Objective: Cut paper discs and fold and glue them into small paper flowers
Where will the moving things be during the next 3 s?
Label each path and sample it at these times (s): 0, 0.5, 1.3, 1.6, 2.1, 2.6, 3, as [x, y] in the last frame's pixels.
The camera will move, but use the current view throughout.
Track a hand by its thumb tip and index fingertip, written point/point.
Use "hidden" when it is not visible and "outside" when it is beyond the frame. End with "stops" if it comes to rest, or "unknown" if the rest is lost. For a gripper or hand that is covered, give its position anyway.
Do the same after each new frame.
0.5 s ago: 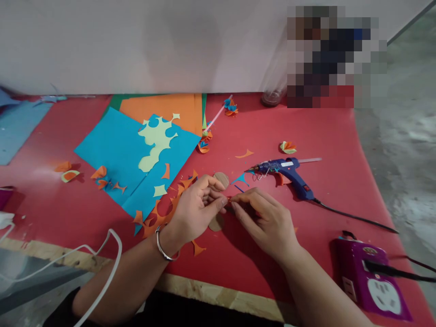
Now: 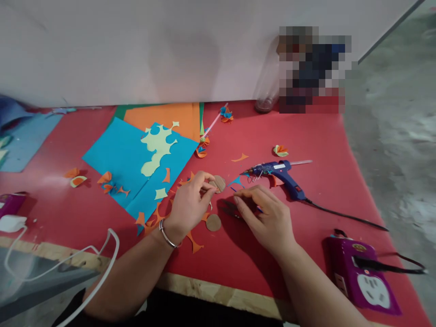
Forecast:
small orange paper disc: [215, 186] [217, 179] [193, 178] [193, 173] [199, 174] [175, 179] [164, 195]
orange paper sheet with scalloped cutouts: [179, 215] [179, 215] [179, 215] [179, 215] [194, 205] [186, 199] [178, 211]
left hand: [214, 188]/[213, 186] [215, 180]/[213, 182] [190, 181]/[187, 186] [193, 178]/[188, 183] [198, 174]/[193, 183] [182, 173]/[172, 185] [167, 194]/[161, 205]
right hand: [237, 195]/[232, 202] [240, 194]/[235, 202] [237, 192]/[232, 199] [237, 192]/[233, 199] [236, 191]/[232, 199] [226, 197]/[221, 203] [225, 197]/[221, 204]

